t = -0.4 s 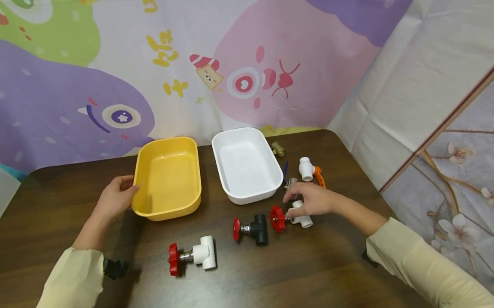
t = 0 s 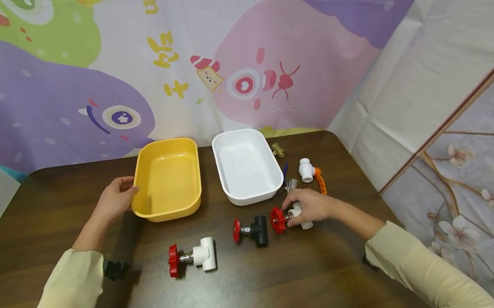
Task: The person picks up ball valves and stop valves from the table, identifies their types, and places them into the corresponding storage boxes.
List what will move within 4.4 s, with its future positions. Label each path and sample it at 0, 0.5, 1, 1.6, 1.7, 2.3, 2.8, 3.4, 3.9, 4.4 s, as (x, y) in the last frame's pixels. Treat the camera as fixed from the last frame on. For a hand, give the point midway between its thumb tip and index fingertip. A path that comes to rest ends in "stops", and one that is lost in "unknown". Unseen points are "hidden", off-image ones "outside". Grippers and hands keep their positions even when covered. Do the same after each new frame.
white stop valve with red handwheel: (292, 217) (292, 218) (291, 218) (289, 216) (288, 215) (275, 207) (260, 201) (246, 198) (233, 196) (216, 194)
right hand: (282, 214) (284, 219) (285, 219) (282, 217) (281, 216) (270, 209) (255, 203) (242, 200) (230, 198) (215, 196)

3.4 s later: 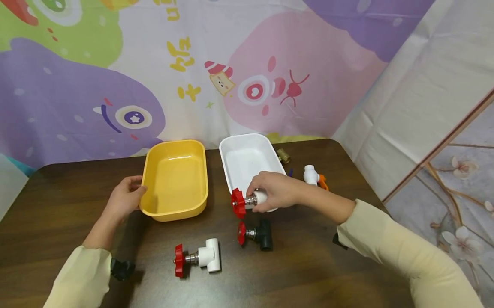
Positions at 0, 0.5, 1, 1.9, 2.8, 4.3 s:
white stop valve with red handwheel: (254, 200) (242, 197) (225, 195) (214, 188) (205, 189) (196, 189)
right hand: (249, 202) (237, 200) (223, 197) (212, 191) (204, 190) (196, 190)

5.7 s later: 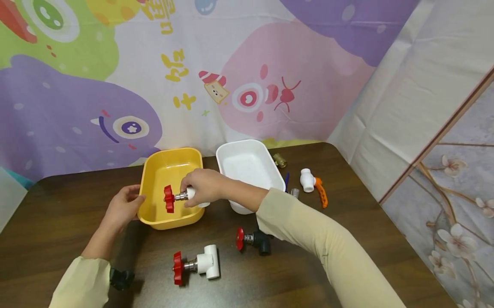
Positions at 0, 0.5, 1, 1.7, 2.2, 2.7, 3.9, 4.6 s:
white stop valve with red handwheel: (185, 196) (180, 198) (178, 198) (176, 198) (177, 200) (176, 204) (175, 207) (175, 208)
right hand: (186, 197) (181, 199) (179, 200) (178, 200) (177, 201) (176, 206) (177, 209) (178, 210)

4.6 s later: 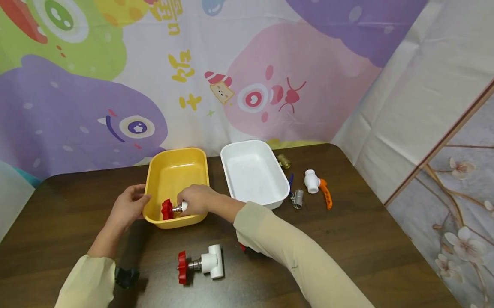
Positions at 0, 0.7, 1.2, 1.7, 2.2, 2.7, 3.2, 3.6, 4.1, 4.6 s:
right hand: (182, 210) (183, 210) (183, 209) (182, 207) (182, 203) (183, 198) (187, 195) (192, 192) (195, 196) (204, 198)

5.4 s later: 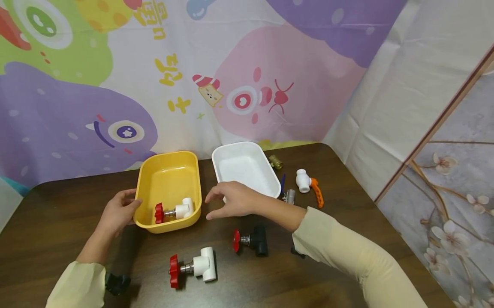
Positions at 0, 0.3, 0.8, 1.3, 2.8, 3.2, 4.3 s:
black stop valve with red handwheel: (252, 241) (252, 241) (252, 241) (252, 241) (250, 239) (250, 239) (234, 234)
right hand: (208, 208) (212, 212) (220, 219) (228, 227) (244, 240) (242, 239) (232, 233)

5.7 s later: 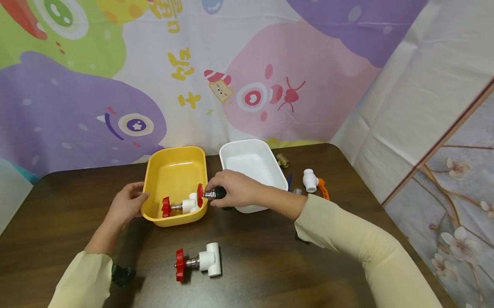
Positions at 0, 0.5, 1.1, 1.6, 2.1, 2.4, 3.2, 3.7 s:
black stop valve with red handwheel: (216, 193) (210, 188) (202, 183) (196, 180) (194, 180) stops
right hand: (209, 196) (202, 190) (195, 185) (189, 182) (186, 183) stops

